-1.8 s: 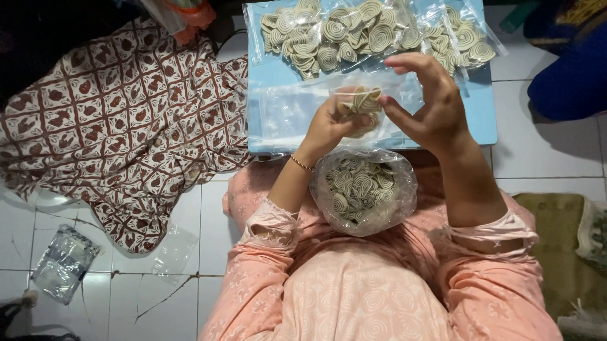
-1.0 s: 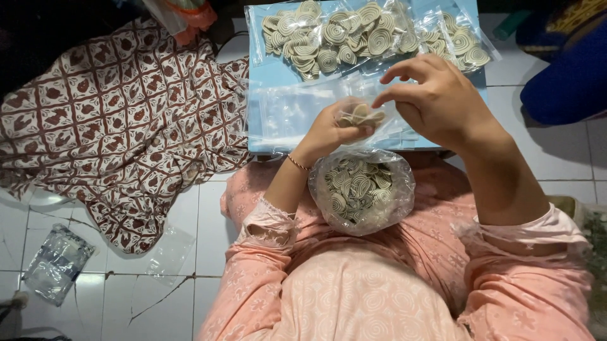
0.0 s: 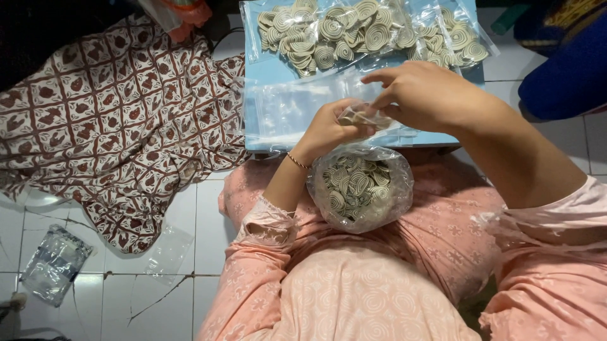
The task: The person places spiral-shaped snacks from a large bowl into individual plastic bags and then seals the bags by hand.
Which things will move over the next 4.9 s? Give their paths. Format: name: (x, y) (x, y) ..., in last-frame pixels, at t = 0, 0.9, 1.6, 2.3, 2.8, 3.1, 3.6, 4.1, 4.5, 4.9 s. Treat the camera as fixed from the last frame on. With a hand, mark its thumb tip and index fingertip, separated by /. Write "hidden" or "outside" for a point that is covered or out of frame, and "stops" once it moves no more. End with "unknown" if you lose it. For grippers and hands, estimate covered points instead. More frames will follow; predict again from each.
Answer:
clear zip bag of spiral snacks: (363, 118) (348, 116) (337, 131) (339, 140) (358, 150) (363, 159) (359, 161) (360, 167) stops
spiral snack piece: hidden hidden hidden hidden (418, 138) (389, 141) (370, 157) hidden hidden hidden
left hand: (373, 133)/(375, 114) (355, 114)/(353, 101) (342, 132)/(336, 115) (347, 140)/(340, 124) (358, 162)/(357, 150) (364, 172)/(365, 153) (365, 173)/(367, 156) (366, 170)/(372, 146) stops
right hand: (383, 111)/(370, 115) (396, 115)/(392, 106) (353, 198)/(350, 184) (355, 184)/(356, 180) (435, 144)/(448, 131) (407, 146)/(408, 138) (381, 153)/(379, 141) (386, 155)/(383, 146) (385, 165)/(368, 152) (395, 167)/(379, 158)

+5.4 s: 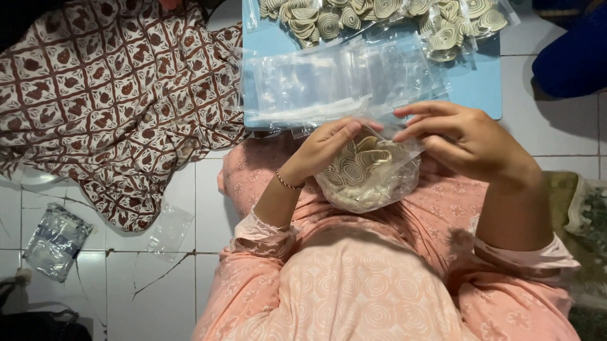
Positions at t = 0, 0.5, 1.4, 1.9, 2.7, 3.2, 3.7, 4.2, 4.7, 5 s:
clear zip bag of spiral snacks: (366, 158) (368, 165) (366, 161) (366, 151) (369, 144) (372, 147) (374, 150) (373, 151) (373, 148) (372, 146)
left hand: (358, 129)/(380, 129) (373, 145)/(390, 137) (368, 134)/(385, 125) (359, 127)/(373, 111) (363, 120)/(366, 108) (369, 122)/(373, 114) (385, 134)/(384, 124) (366, 136)/(375, 130) (364, 130)/(376, 129) (350, 123)/(368, 127)
right hand: (427, 139)/(399, 142) (400, 172)/(411, 169) (394, 150)/(390, 140) (405, 134)/(400, 99) (397, 124)/(405, 120) (393, 130)/(396, 125) (380, 134)/(386, 128) (377, 140)/(381, 135) (375, 141)/(381, 134) (403, 130)/(403, 130)

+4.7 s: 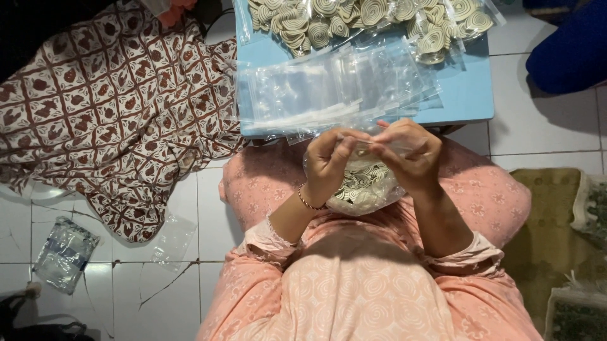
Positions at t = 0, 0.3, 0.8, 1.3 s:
clear zip bag of spiral snacks: (365, 155) (364, 154) (368, 158) (435, 73)
left hand: (356, 138)/(368, 137) (341, 132)/(360, 135) (373, 139)/(368, 133) (340, 93)/(317, 57)
right hand: (367, 148)/(373, 142) (395, 137)/(395, 136) (376, 141)/(380, 135) (430, 96)/(454, 82)

